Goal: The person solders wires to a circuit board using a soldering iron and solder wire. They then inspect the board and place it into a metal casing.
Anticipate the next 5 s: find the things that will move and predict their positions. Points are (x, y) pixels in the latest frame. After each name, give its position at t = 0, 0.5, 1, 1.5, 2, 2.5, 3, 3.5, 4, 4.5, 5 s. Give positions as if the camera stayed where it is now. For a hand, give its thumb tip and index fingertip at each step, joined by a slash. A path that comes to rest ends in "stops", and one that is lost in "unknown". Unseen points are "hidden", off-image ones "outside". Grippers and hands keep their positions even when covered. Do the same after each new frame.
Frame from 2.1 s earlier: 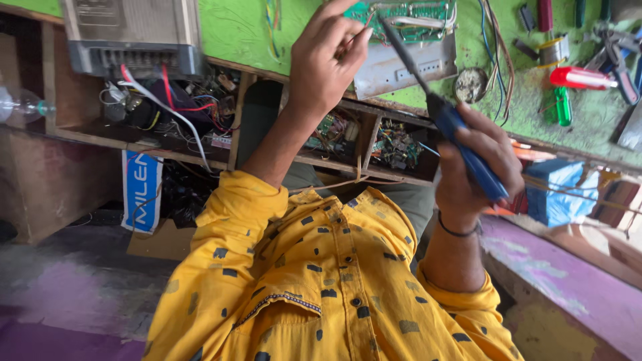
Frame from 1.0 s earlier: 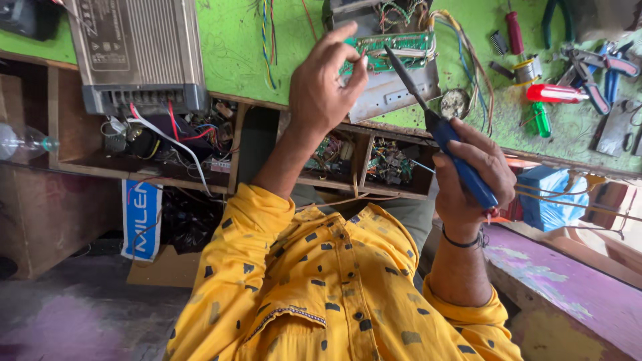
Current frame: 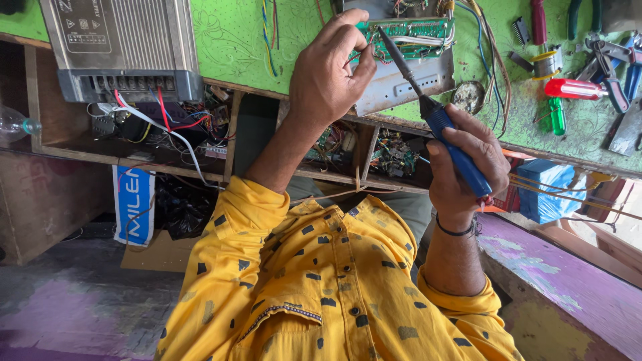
blue-handled soldering iron: (437, 120) (434, 116) (434, 118) (433, 114) (557, 158) (487, 135) (464, 116) (460, 115) (450, 109) stops
thin piece of wire: (368, 42) (368, 41) (367, 40) (367, 29) (85, 248) (229, 149) (382, 43) (382, 40) (380, 38) (378, 37) (365, 25)
left hand: (372, 49)/(356, 50) (372, 49)/(357, 51) (367, 53)/(354, 53) (365, 41)/(355, 43) (73, 248)/(75, 250) (345, 58)/(337, 55) (378, 54)/(368, 54) (380, 49)/(369, 50) (380, 48)/(369, 49) (377, 48)/(368, 47) (362, 36)/(353, 42)
right hand: (430, 140)/(448, 130) (422, 137)/(441, 128) (426, 137)/(442, 127) (425, 139)/(443, 126) (555, 203)/(572, 174) (478, 158)/(499, 146) (459, 140)/(477, 128) (454, 137)/(473, 127) (442, 132)/(461, 122) (451, 136)/(467, 123) (443, 132)/(461, 122)

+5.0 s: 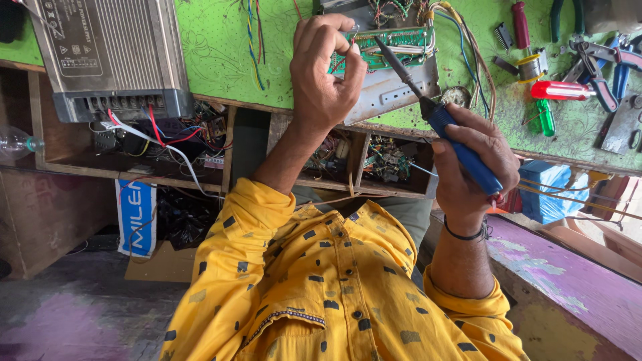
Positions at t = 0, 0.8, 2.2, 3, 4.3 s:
blue-handled soldering iron: (440, 118) (459, 123) (459, 110) stops
thin piece of wire: (354, 38) (376, 51) (374, 51) (368, 44) (369, 47)
left hand: (352, 48)/(343, 54) (376, 61)/(366, 59) (373, 60)/(363, 62) (368, 49)/(355, 51) (371, 54)/(359, 56)
right hand: (434, 139)/(452, 128) (455, 139)/(471, 131) (454, 133)/(471, 126) stops

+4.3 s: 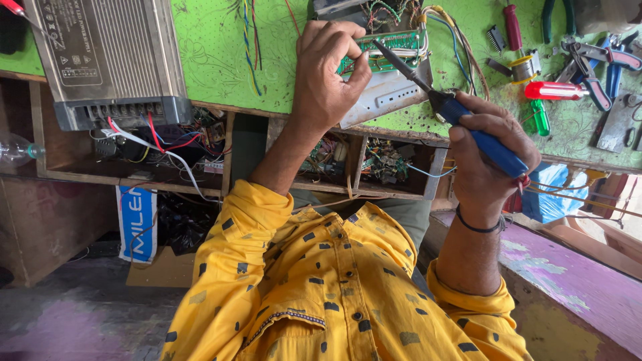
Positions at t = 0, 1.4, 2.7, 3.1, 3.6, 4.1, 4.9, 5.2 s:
blue-handled soldering iron: (453, 110) (457, 115) (460, 118) (458, 116) (457, 114) (456, 114) (474, 128) (508, 154)
thin piece of wire: (364, 49) (371, 52) (371, 54) (370, 53) (369, 53) (369, 53) (369, 58) (276, 128)
left hand: (366, 57)/(354, 59) (372, 58)/(360, 60) (370, 61)/(358, 60) (369, 59)/(358, 60) (369, 59)/(358, 60) (368, 62)/(356, 63) (369, 62)/(356, 63) (268, 143)/(258, 144)
right hand: (451, 130)/(465, 121) (457, 133)/(467, 127) (461, 137)/(471, 129) (458, 134)/(468, 126) (458, 132)/(469, 124) (456, 132)/(465, 125) (478, 150)/(491, 137) (517, 180)/(529, 164)

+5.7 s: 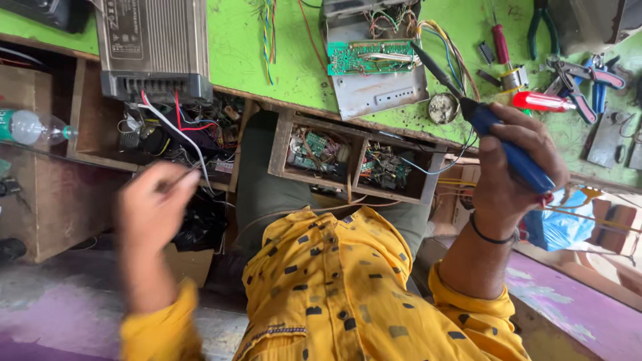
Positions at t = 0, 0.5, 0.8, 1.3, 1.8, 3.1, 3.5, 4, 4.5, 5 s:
blue-handled soldering iron: (483, 120) (450, 118) (439, 108) (437, 107) (433, 105) (433, 109) (438, 110) (434, 110) (427, 108) (428, 109)
thin piece of wire: (193, 169) (368, 59) (368, 57) (368, 57) (367, 57) stops
left hand: (191, 185)/(185, 186) (365, 67)/(356, 66) (366, 64)/(356, 64) (369, 67)/(359, 63) (367, 69)/(357, 66) (358, 66)/(349, 65) stops
right hand: (486, 139)/(497, 129) (449, 136)/(462, 131) (437, 123)/(451, 116) (434, 120)/(447, 113) (432, 122)/(444, 117) (431, 125)/(445, 116) (434, 128)/(449, 123) (430, 126)/(444, 121) (424, 125)/(438, 118) (426, 124)/(438, 117)

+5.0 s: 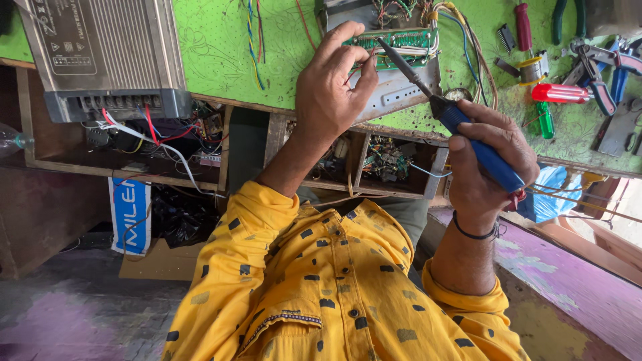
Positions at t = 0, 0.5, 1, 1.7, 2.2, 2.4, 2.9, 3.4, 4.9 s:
blue-handled soldering iron: (452, 117) (452, 117) (455, 120) (453, 119) (450, 120) (449, 117) (600, 93) hidden outside
thin piece of wire: (373, 52) (373, 53) (374, 53) (373, 53) (372, 53) (371, 52) (356, 41) outside (44, 142)
left hand: (372, 62)/(363, 59) (373, 60)/(363, 59) (375, 61)/(364, 60) (374, 61)/(363, 59) (373, 61)/(362, 60) (373, 58)/(362, 57) (354, 48)/(346, 46) outside (52, 156)/(38, 159)
right hand: (451, 136)/(463, 126) (452, 135)/(462, 125) (454, 136)/(465, 126) (453, 136)/(465, 124) (450, 138)/(462, 126) (448, 134)/(461, 123) (608, 60)/(617, 56) unknown

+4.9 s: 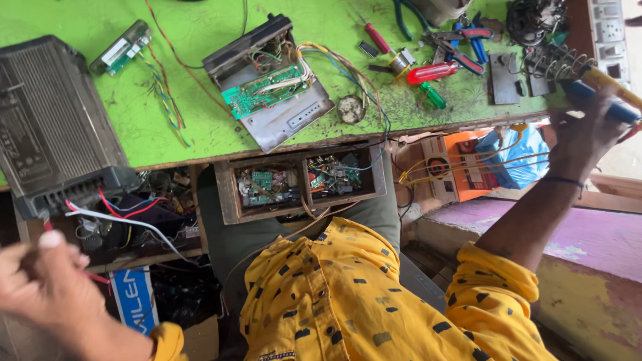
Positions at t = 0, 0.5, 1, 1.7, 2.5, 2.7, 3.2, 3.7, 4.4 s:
green circuit board: (265, 91) (265, 91) (265, 91) (265, 91) (282, 114) (278, 113) (275, 112) (272, 112) (269, 112)
grey metal casing: (269, 86) (269, 86) (269, 86) (269, 86) (262, 87) (262, 87) (260, 85) (258, 83) (253, 81)
thin piece of wire: (48, 227) (108, 96) hidden hidden hidden hidden hidden hidden hidden
left hand: (55, 236)/(45, 240) (101, 45)/(94, 55) (105, 30)/(101, 40) (217, 73)/(207, 63) (277, 129)/(268, 125) stops
right hand: (612, 85)/(595, 87) (459, 125)/(451, 136) (422, 107)/(424, 103) (381, 105)/(389, 87) (306, 118)/(308, 110) (294, 120)/(295, 112) (300, 117)/(296, 109) (301, 118)/(298, 111) (305, 120)/(286, 117)

